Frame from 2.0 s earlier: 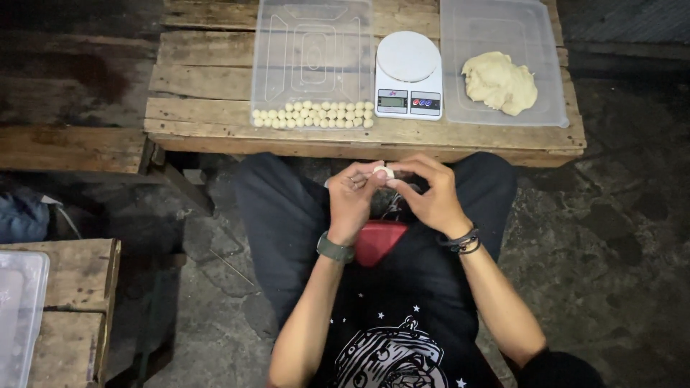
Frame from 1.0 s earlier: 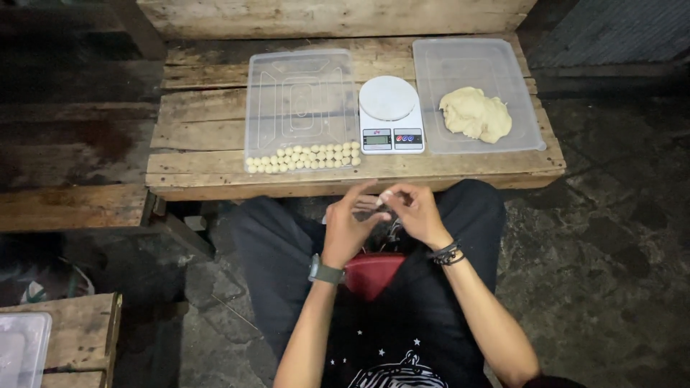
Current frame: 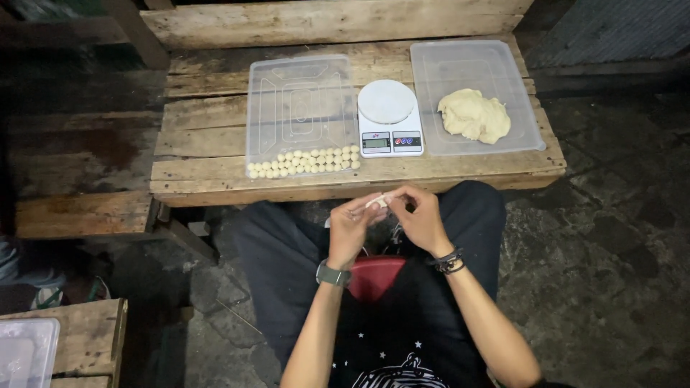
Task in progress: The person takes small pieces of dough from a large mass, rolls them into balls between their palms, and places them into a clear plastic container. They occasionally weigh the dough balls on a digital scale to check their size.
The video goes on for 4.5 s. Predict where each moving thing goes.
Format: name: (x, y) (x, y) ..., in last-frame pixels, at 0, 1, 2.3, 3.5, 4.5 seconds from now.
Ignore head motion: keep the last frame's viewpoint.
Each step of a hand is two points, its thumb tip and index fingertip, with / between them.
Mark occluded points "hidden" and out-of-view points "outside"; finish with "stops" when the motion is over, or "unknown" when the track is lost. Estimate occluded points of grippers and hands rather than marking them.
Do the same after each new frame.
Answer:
left hand: (379, 203)/(380, 193) (380, 210)/(379, 188) (367, 207)/(394, 194) (300, 212)/(355, 175) (322, 213)/(379, 187)
right hand: (386, 197)/(384, 193) (385, 206)/(382, 201) (370, 206)/(376, 175) (316, 297)/(301, 217) (328, 296)/(326, 224)

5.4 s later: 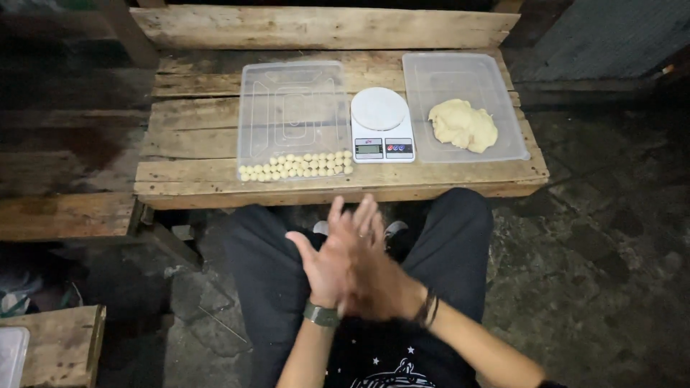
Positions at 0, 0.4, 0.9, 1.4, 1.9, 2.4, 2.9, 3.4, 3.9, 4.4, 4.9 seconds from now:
left hand: (294, 235)/(344, 200) (306, 240)/(353, 206) (345, 245)/(348, 208) (324, 240)/(378, 209) (331, 279)/(352, 212) (324, 225)/(395, 200) (370, 207)/(383, 225) (271, 154)/(277, 155) (267, 164)/(273, 157) (300, 168)/(301, 159) (359, 244)/(362, 242)
right hand: (337, 307)/(320, 241) (336, 270)/(335, 217) (331, 308)/(307, 239) (338, 271)/(337, 216) (351, 319)/(332, 236) (341, 256)/(348, 205) (374, 226)/(378, 186) (423, 196)/(422, 196) (452, 194)/(450, 193) (482, 157)/(486, 153) (472, 147)/(471, 127)

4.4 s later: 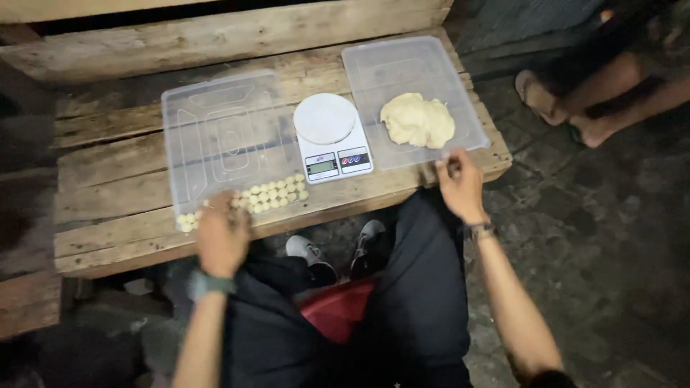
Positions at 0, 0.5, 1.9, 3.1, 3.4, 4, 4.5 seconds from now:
left hand: (242, 214)/(241, 203) (328, 272)/(332, 267) (362, 273)/(338, 254) (355, 269)/(339, 259) (357, 271)/(343, 265) stops
right hand: (438, 162)/(442, 157) (428, 144)/(423, 124) (440, 134)/(430, 130) (330, 119)/(324, 111) (420, 131)/(435, 127) (439, 121)/(432, 119) (341, 103)/(327, 107)

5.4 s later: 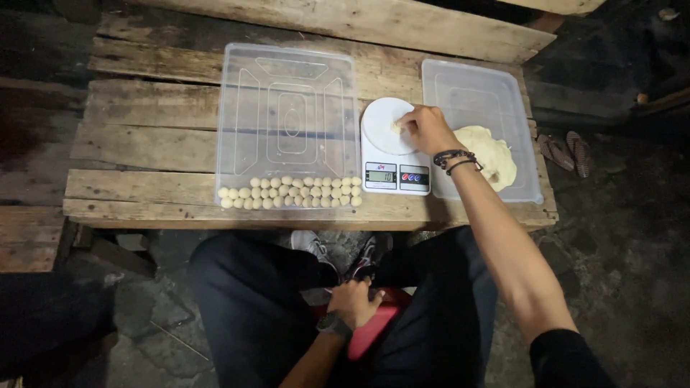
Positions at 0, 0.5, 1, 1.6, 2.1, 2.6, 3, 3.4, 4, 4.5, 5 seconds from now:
small dough ball: (397, 127) (395, 127) (395, 126) (395, 126) (406, 144) (418, 166) (412, 230) (402, 230) (394, 240) (391, 242) hidden
left hand: (383, 293)/(369, 292) (382, 292)/(370, 293) (382, 293)/(369, 296) (382, 294)/(372, 295) (381, 295)/(371, 299) (393, 251)/(389, 245) (420, 242)/(420, 230) (393, 223)/(399, 216) (387, 235)/(386, 233) (390, 236)/(391, 225) (402, 252)/(407, 234)
right hand: (415, 125)/(397, 123) (414, 123)/(396, 124) (410, 113)/(404, 117) (414, 117)/(401, 114) (405, 131)/(401, 140) (425, 171)/(428, 156) (408, 225)/(409, 215) (423, 234)/(420, 227) (406, 248)/(403, 236) (397, 252)/(400, 247) (420, 227)/(405, 207)

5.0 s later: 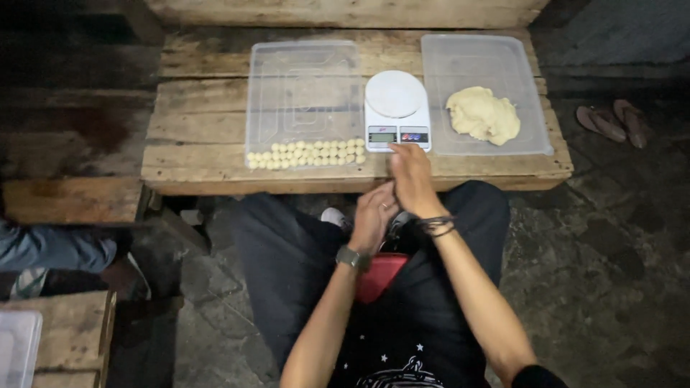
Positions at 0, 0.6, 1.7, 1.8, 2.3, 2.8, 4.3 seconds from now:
left hand: (389, 187)/(396, 176) (361, 190)/(388, 152) (319, 205)/(374, 176) (311, 208)/(367, 179) (341, 212)/(398, 186) (332, 251)/(366, 187) (350, 235)/(394, 201)
right hand: (396, 158)/(387, 147) (383, 201)/(383, 155) (340, 207)/(388, 187) (337, 217)/(373, 182) (362, 242)/(378, 181) (350, 269)/(356, 205) (347, 280)/(345, 222)

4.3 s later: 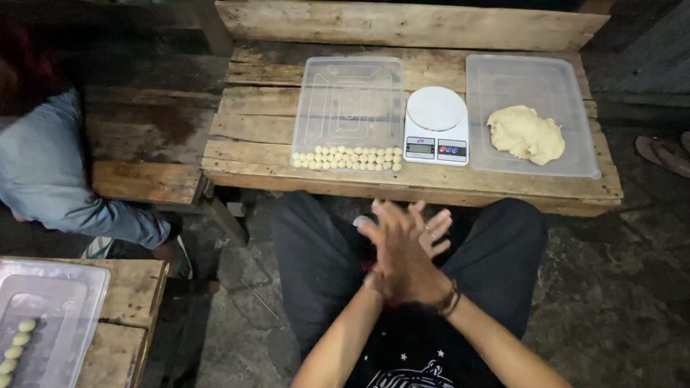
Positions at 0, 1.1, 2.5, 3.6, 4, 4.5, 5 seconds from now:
small dough ball: hidden hidden (391, 215) hidden hidden (310, 149) (310, 149)
left hand: (381, 233)/(426, 205) (363, 213)/(410, 195) (385, 201)/(397, 194) (306, 143)/(310, 138) (326, 141)/(327, 132) (405, 248)/(402, 247) (400, 241)/(395, 247)
right hand: (374, 269)/(378, 215) (370, 244)/(378, 203) (488, 175)/(450, 160) (398, 216)/(406, 223) (429, 194)/(435, 203) (525, 156)/(542, 141) (537, 146)/(541, 146)

